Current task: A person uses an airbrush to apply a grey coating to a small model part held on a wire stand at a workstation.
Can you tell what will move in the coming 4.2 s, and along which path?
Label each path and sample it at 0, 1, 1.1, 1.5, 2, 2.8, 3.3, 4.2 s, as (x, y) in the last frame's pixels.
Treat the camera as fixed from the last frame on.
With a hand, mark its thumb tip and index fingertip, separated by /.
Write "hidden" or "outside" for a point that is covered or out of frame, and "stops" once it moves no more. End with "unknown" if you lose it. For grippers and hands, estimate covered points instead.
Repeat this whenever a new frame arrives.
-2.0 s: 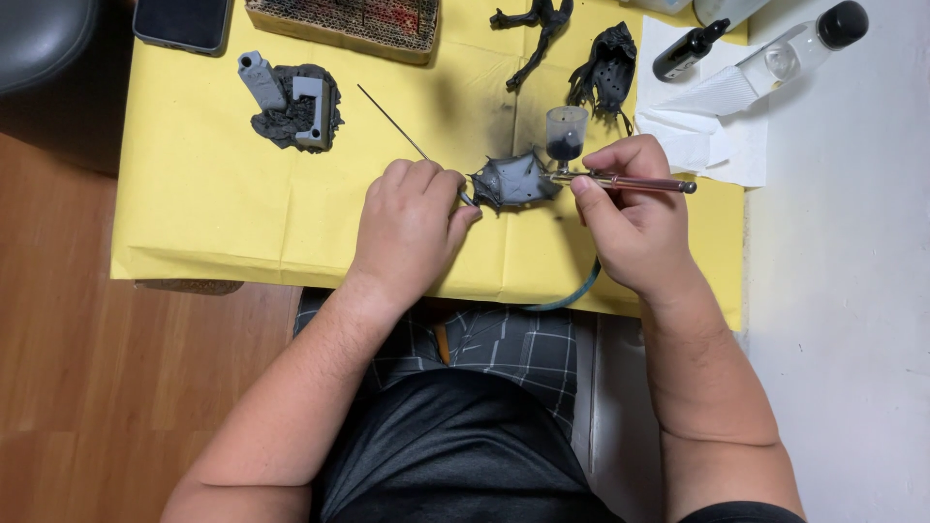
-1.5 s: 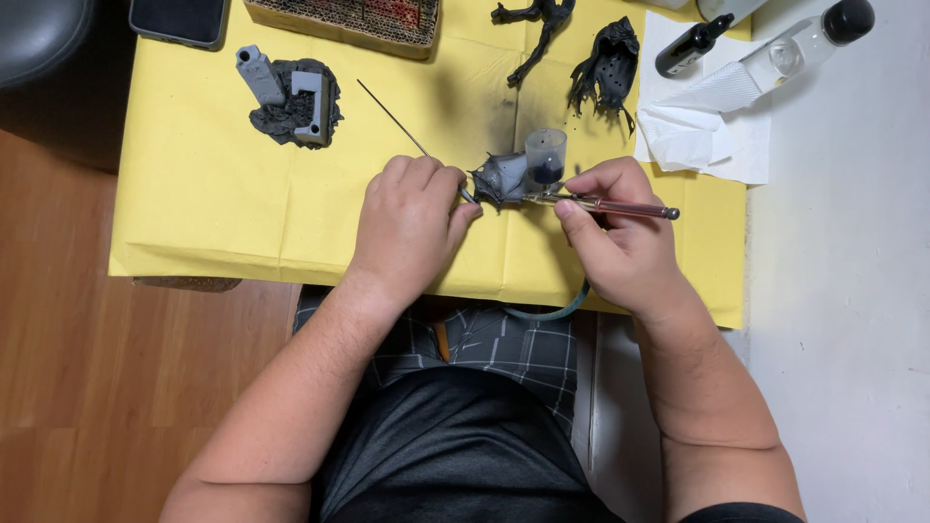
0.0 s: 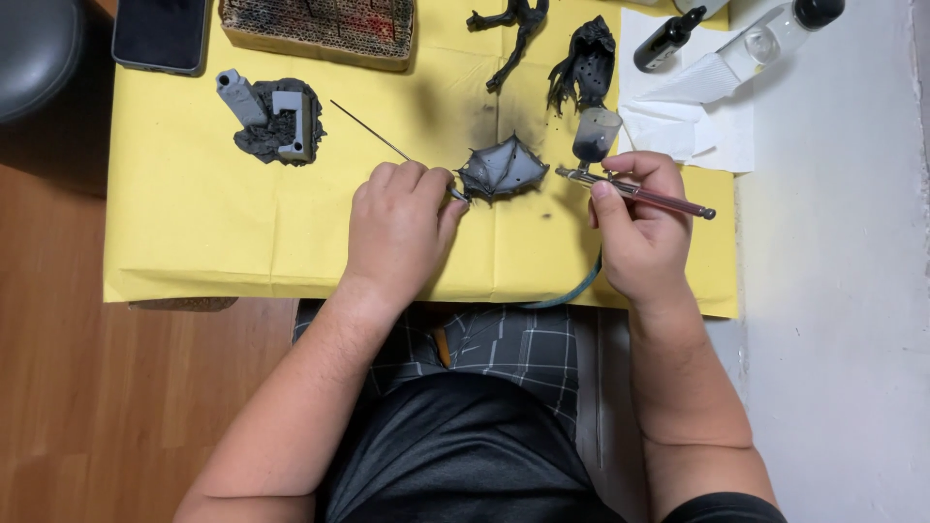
airbrush with red handle and paint cup: (610, 183) (608, 196) (605, 199) (584, 209) (575, 212) (613, 187) (597, 200) (590, 198)
right hand: (602, 181)/(604, 164) (600, 191)/(610, 181) (597, 195)/(607, 184) (574, 205)/(585, 195) (563, 207)/(572, 198) (606, 186)/(619, 175) (590, 196)/(601, 185) (582, 194)/(593, 183)

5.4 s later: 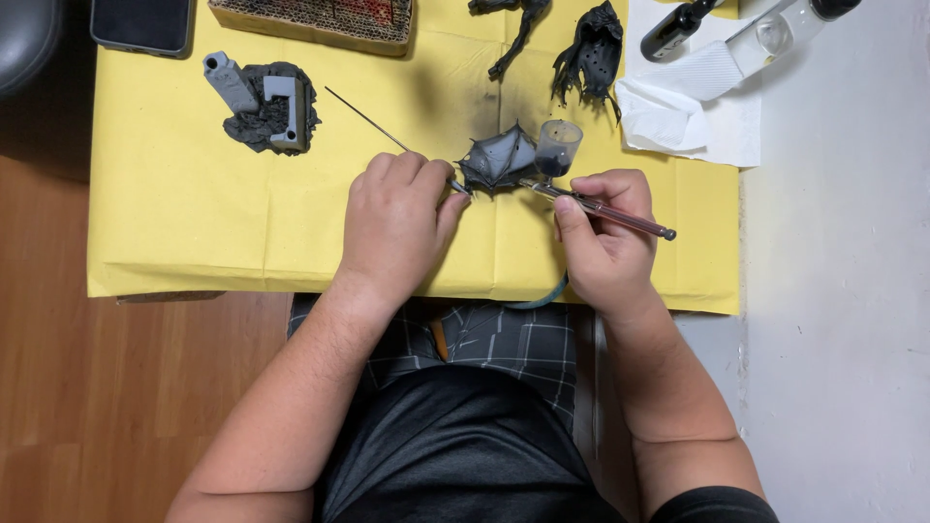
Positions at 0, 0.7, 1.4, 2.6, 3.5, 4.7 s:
airbrush with red handle and paint cup: (574, 199) (610, 177) (577, 195) (583, 190) (586, 183) (589, 173)
right hand: (565, 196)/(577, 186) (603, 174)/(615, 163) (566, 190)/(579, 181) (571, 183)/(584, 173) (575, 178)/(589, 168) (578, 166)/(592, 157)

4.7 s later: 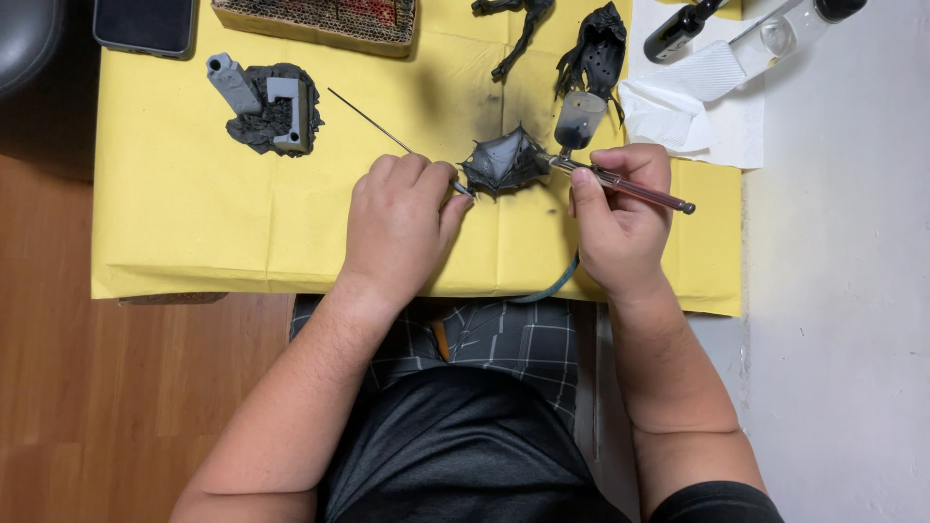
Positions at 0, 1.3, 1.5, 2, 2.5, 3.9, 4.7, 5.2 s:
airbrush with red handle and paint cup: (593, 174) (641, 198) (634, 201) (613, 199) (598, 204) (583, 135) (563, 181) (577, 158)
right hand: (582, 168)/(596, 159) (632, 197)/(642, 174) (629, 200)/(636, 180) (603, 195)/(612, 183) (587, 201)/(596, 188) (571, 135)/(574, 116) (557, 181)/(560, 167) (566, 158)/(570, 141)

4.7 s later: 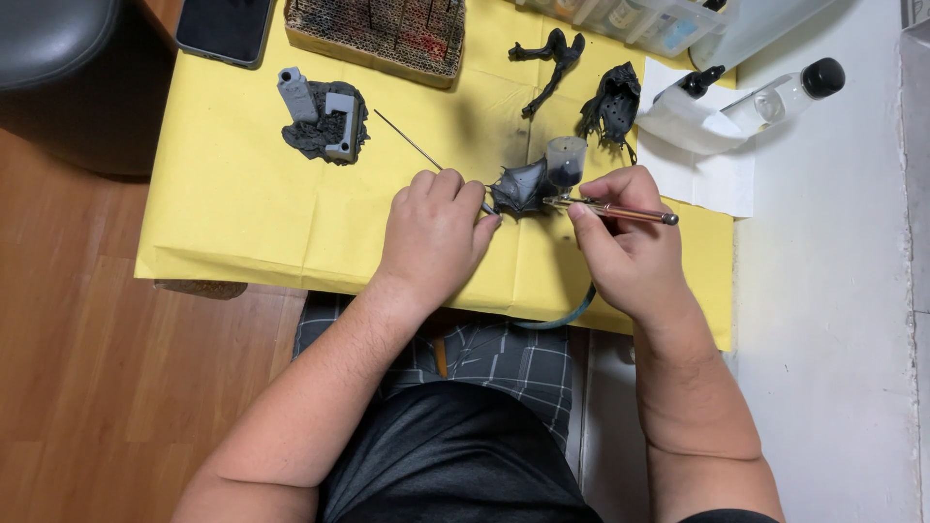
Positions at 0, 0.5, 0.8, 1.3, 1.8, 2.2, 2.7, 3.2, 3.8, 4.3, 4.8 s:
airbrush with red handle and paint cup: (589, 206) (602, 188) (609, 177) (588, 202) (602, 183) (585, 202) (580, 187) (580, 207) (599, 184) (606, 192) (662, 221)
left hand: (492, 220)/(475, 198) (494, 222)/(475, 199) (493, 221)/(474, 199) (493, 221)/(474, 199) (492, 221)/(473, 199) (494, 220)/(475, 197) (494, 221)/(475, 197) (494, 220)/(475, 197) (494, 220)/(473, 196) (484, 210)/(474, 195) (463, 176)/(463, 185)
right hand: (583, 206)/(587, 194) (592, 186)/(597, 172) (601, 174)/(606, 159) (583, 200)/(588, 189) (592, 181)/(597, 166) (577, 199)/(584, 188) (572, 186)/(578, 174) (574, 201)/(579, 191) (593, 176)/(599, 165) (598, 187)/(606, 172) (651, 218)/(662, 197)

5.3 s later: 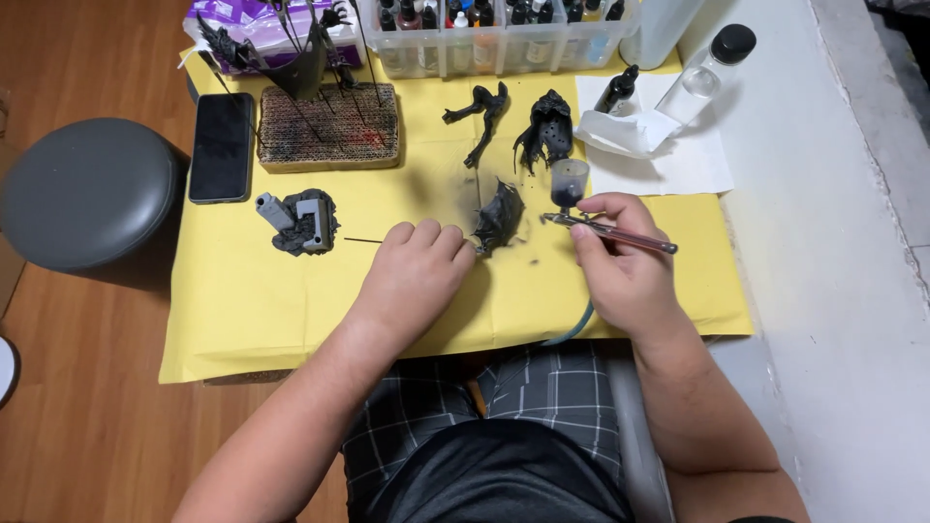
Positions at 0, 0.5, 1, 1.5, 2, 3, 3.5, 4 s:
airbrush with red handle and paint cup: (590, 227) (570, 215) (560, 241) (556, 243) (556, 240) (557, 245) (549, 264) (562, 269)
left hand: (446, 250)/(454, 256) (453, 266)/(459, 268) stops
right hand: (585, 227)/(583, 208) (569, 216)/(567, 204) (551, 238)/(555, 229) (549, 238)/(553, 229) (544, 234)/(551, 225) (545, 240)/(553, 230) (543, 259)/(547, 251) (555, 265)/(556, 253)

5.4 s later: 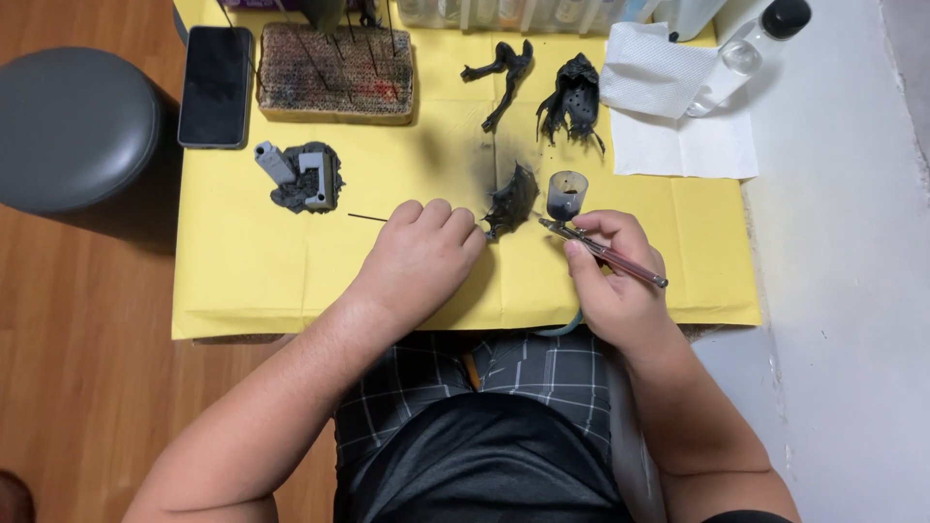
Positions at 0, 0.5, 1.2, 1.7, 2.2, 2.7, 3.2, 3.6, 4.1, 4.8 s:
airbrush with red handle and paint cup: (586, 243) (566, 252) (560, 256) (557, 257) (553, 256) (557, 258) (538, 269) (537, 271) (551, 265) (595, 253)
right hand: (575, 240)/(579, 223) (561, 247)/(569, 236) (552, 249)/(562, 240) (546, 251)/(556, 241) (541, 248)/(551, 238) (545, 252)/(549, 235) (529, 264)/(538, 256) (528, 263)/(536, 256) (542, 258)/(548, 249) (580, 246)/(587, 222)

